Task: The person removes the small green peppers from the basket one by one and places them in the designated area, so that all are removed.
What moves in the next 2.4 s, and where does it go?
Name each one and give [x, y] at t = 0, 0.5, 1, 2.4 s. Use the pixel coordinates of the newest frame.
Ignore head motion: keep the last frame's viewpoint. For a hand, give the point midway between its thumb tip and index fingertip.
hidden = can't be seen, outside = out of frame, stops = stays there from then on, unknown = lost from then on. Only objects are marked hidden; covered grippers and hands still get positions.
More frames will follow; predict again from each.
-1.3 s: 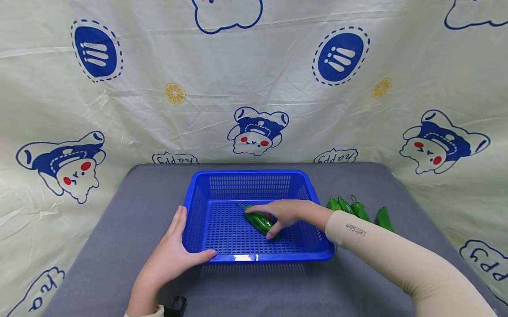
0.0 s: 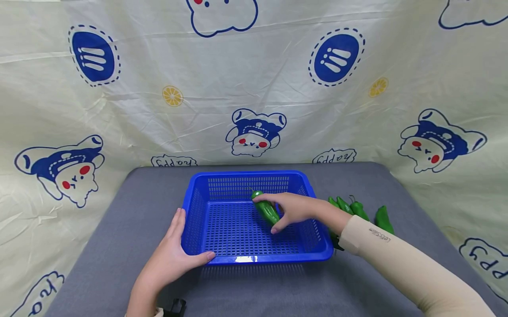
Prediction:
small green pepper: [267, 210] [274, 199] [294, 191] [353, 206]
right hand: [271, 214] [278, 203] [297, 195] [353, 205]

